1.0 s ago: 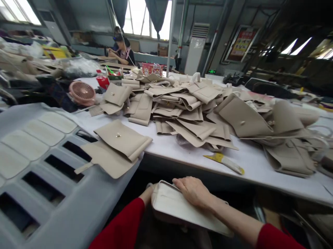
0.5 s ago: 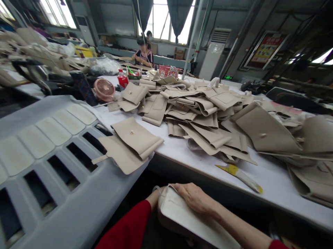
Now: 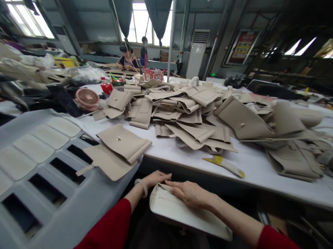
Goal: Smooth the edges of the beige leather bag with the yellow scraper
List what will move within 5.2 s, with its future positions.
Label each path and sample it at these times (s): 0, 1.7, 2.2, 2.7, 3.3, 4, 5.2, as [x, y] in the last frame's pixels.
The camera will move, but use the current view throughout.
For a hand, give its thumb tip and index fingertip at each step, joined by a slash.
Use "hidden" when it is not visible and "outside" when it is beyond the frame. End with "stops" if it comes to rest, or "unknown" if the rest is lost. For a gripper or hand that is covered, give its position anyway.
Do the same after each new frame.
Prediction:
beige leather bag with white base: [187, 213] [187, 210] [183, 206] [188, 212] [188, 212] [189, 210] [183, 211]

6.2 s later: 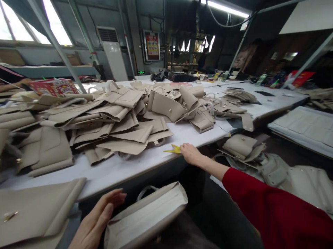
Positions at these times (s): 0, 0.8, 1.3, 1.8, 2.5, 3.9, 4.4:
beige leather bag with white base: [146, 217] [162, 208] [161, 204] [159, 207] [162, 207] hidden [153, 208]
yellow scraper with white handle: [178, 150] hidden hidden hidden [199, 225] hidden [171, 218]
left hand: [117, 198]/[124, 190] [193, 172]/[194, 203] [196, 178]/[193, 205] [182, 207]/[194, 204] [184, 204]/[194, 192] unknown

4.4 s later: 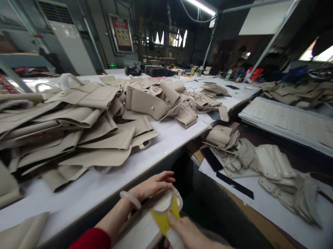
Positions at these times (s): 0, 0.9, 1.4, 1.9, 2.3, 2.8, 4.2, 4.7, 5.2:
beige leather bag with white base: [148, 223] [162, 218] [159, 223] [158, 221] [160, 215] hidden hidden hidden [130, 248]
yellow scraper with white handle: [169, 225] [181, 187] [185, 174] [180, 181] [179, 181] [181, 185] [97, 245] [97, 243] [101, 244]
left hand: [171, 189]/[174, 176] [169, 187]/[171, 201] [170, 188]/[168, 204] [170, 191]/[157, 173] [171, 188]/[173, 178] unknown

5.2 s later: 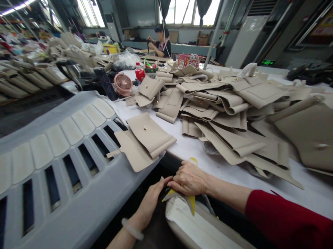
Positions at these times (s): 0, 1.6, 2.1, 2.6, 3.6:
beige leather bag with white base: [200, 228] hidden hidden [216, 241] [223, 248]
yellow scraper with white handle: [186, 192] outside [165, 243] [166, 241] [181, 242]
right hand: [169, 184]/[178, 185] outside/[143, 246] [167, 228]/[152, 218] [168, 224]/[148, 242] [182, 225]/[159, 247]

